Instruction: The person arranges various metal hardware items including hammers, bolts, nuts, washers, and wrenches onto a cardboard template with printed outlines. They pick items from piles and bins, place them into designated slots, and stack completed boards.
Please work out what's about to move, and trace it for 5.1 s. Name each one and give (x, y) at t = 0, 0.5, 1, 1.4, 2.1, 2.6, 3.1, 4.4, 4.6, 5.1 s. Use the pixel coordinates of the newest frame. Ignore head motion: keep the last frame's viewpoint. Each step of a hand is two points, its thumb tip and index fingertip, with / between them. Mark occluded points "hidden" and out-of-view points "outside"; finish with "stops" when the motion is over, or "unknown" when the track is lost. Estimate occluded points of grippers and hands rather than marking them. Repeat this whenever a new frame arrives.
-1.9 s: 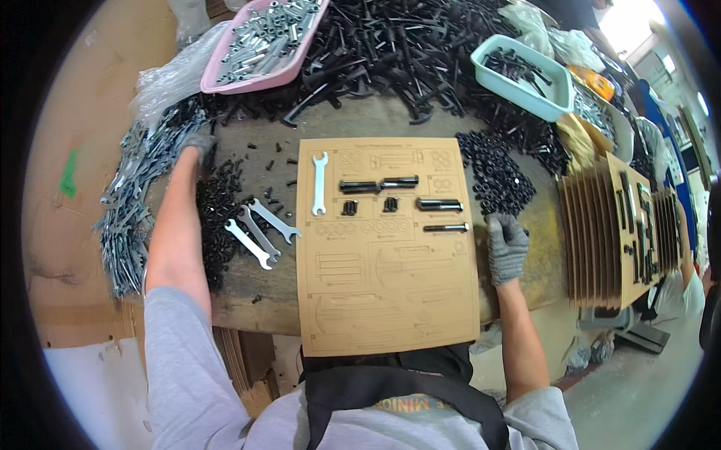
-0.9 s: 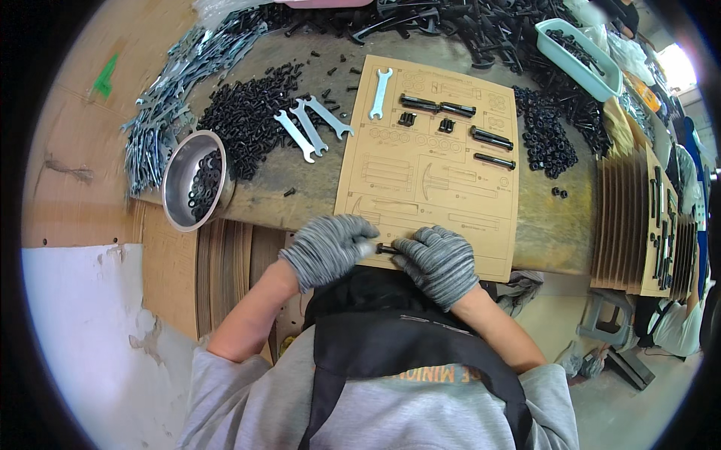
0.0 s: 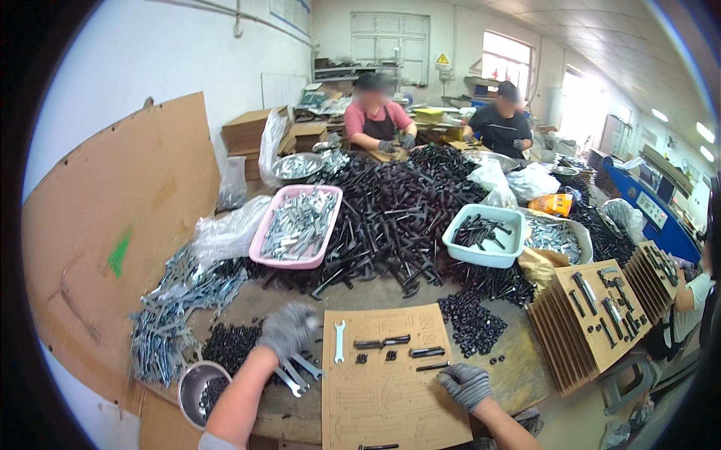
left hand: (318, 324)/(312, 313) (295, 258)/(305, 253) (322, 252)/(314, 241) (417, 390)/(412, 380) (409, 391)/(404, 374) (321, 376)/(319, 374) (327, 377)/(326, 376) (390, 409)/(383, 389) (391, 412)/(387, 393) (330, 373)/(325, 375)
right hand: (440, 378)/(444, 375) (448, 379)/(451, 380) (449, 374)/(454, 376) (449, 371)/(453, 372) (449, 371)/(453, 374) (449, 308)/(449, 315) (411, 277)/(414, 269) (437, 392)/(439, 384) (437, 395)/(439, 386) (415, 276)/(415, 275)

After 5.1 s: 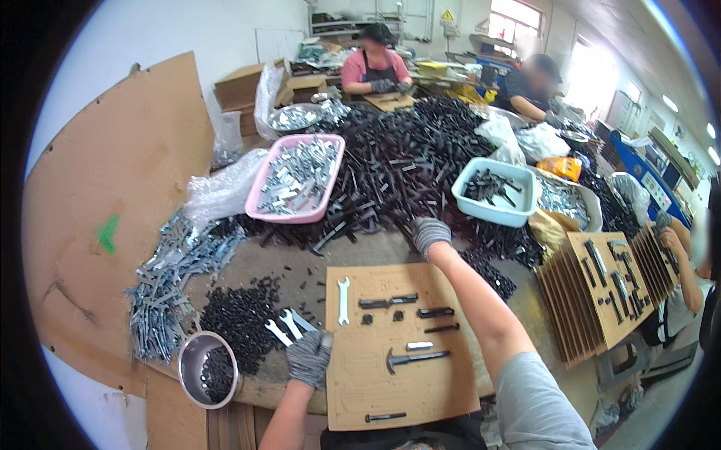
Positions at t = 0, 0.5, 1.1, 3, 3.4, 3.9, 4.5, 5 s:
black hammer-shaped T-pin: hidden (417, 246) (384, 352) (373, 397) stops
left hand: (330, 337)/(325, 340) (330, 336)/(323, 341) (357, 364)/(355, 341) (417, 322)/(416, 311) (423, 316)/(421, 306) (461, 325)/(461, 312) (469, 315)/(467, 310) (465, 309)/(463, 309)
right hand: (417, 230)/(417, 229) (413, 251)/(414, 250) (394, 355)/(392, 345) (460, 309)/(460, 304) (481, 299)/(480, 295) (511, 320)/(513, 313) (494, 317)/(501, 321) (482, 313)/(485, 307)

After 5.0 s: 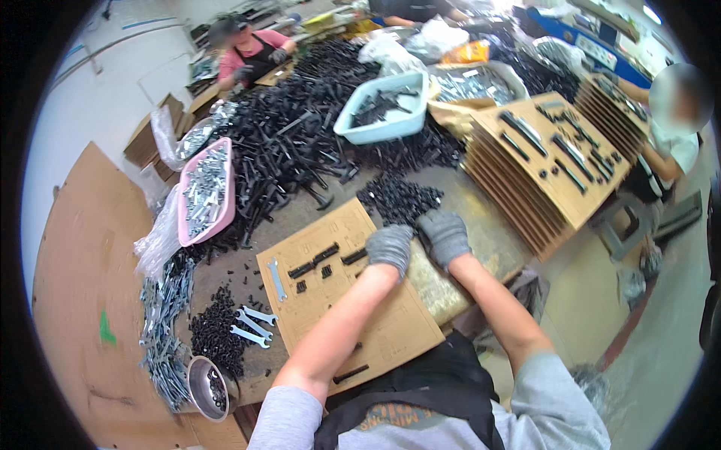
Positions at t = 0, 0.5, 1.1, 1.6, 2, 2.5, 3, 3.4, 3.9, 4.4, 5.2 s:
left hand: (402, 236)/(403, 236) (403, 240)/(404, 239) (445, 245)/(443, 234) (365, 218)/(359, 215) (351, 226)/(348, 221) (350, 231)/(344, 213) (304, 261)/(302, 247) (264, 320)/(262, 314) (269, 330)/(265, 324) (271, 332)/(267, 326) (362, 239)/(357, 232)
right hand: (423, 233)/(423, 225) (462, 228)/(461, 224) (452, 245)/(454, 237) (410, 230)/(413, 221) (360, 215)/(363, 210) (362, 219)/(361, 206) (435, 233)/(440, 224) (437, 238)/(441, 230) (366, 232)/(365, 225) (369, 239)/(366, 229) (373, 234)/(373, 229)

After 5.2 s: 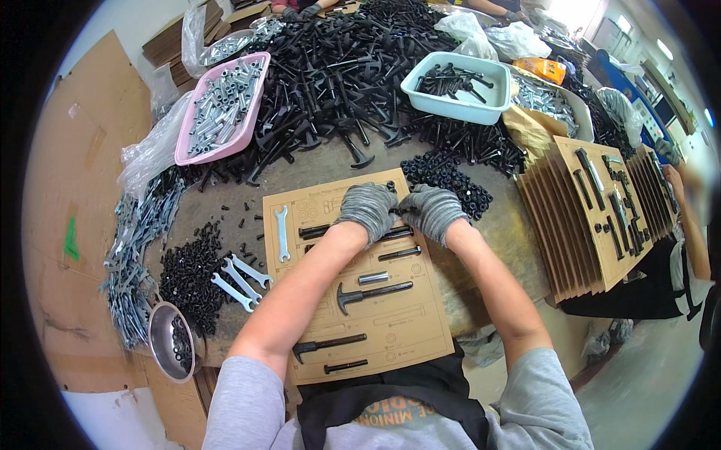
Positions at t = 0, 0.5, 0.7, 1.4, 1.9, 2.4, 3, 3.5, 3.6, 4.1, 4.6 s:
black hex nut: hidden hidden hidden hidden hidden hidden (459, 251) (428, 301) (422, 310) (388, 356) (388, 357)
left hand: (392, 216)/(387, 207) (389, 218)/(384, 207) (366, 211)/(360, 198) (251, 308)/(248, 301) (252, 310)/(247, 305) (255, 306)/(249, 301) stops
right hand: (406, 214)/(406, 209) (409, 210)/(411, 199) (470, 202)/(474, 195) (420, 272)/(422, 266) (449, 233)/(452, 225) (464, 238)/(471, 233) (390, 344)/(393, 335) (468, 250)/(472, 239) (457, 268)/(458, 259) (397, 357)/(399, 348) (394, 341)/(395, 330)

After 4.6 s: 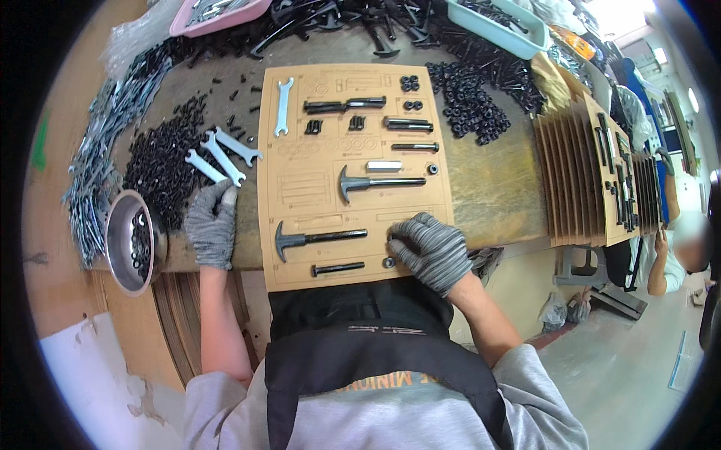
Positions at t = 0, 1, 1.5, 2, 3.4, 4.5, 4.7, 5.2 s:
left hand: (230, 191)/(226, 183) (435, 136)/(440, 124) (445, 129)/(440, 125) (453, 136)/(450, 131) (296, 155)/(292, 146) (146, 231)/(148, 225) (145, 215)/(150, 212) (341, 139)/(339, 136)
right hand: (395, 246)/(397, 232) (471, 151)/(474, 148) (457, 146)/(463, 144) (478, 144)/(486, 142) (313, 153)/(314, 146) (358, 172)/(358, 161) (365, 162)/(364, 153) (396, 133)/(396, 124)

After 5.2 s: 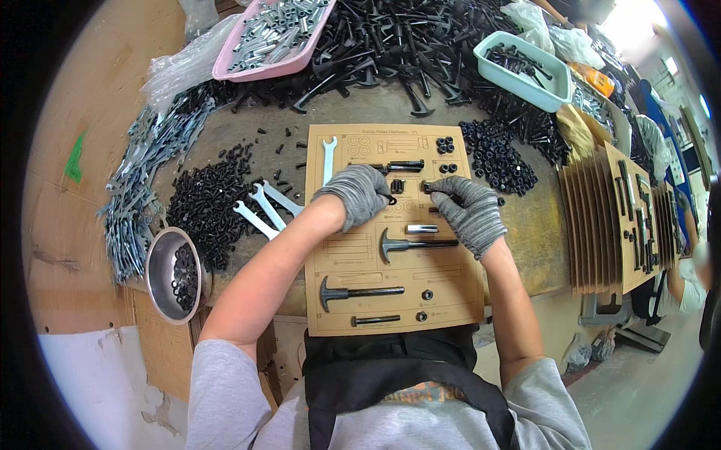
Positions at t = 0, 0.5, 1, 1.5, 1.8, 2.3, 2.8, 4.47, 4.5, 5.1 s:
flat metal washer: (391, 200) (370, 213) (366, 218) (374, 208) stops
flat metal washer: hidden hidden (375, 212) (388, 206) stops
flat metal washer: hidden (377, 180) (377, 180) (398, 206) stops
flat metal washer: hidden (397, 205) (397, 205) (403, 205) (407, 206) stops
small bunch of dark washers: hidden hidden hidden hidden hidden hidden hidden (373, 137) (374, 135) (354, 129)
left hand: (384, 200)/(382, 195) (328, 184)/(331, 173) (367, 232)/(367, 217) (371, 227)/(371, 210) (375, 224)/(375, 209) (382, 223)/(383, 212) (179, 230)/(176, 222) (371, 138)/(368, 135) (372, 138)/(368, 135) (352, 131)/(346, 128)
right hand: (435, 198)/(435, 188) (413, 198)/(406, 187) (428, 207)/(423, 195) (411, 221)/(403, 207) (428, 216)/(424, 202) (422, 223)/(419, 209) (475, 213)/(473, 203) (460, 207)/(457, 199) (462, 206)/(460, 198) (385, 157)/(381, 151)

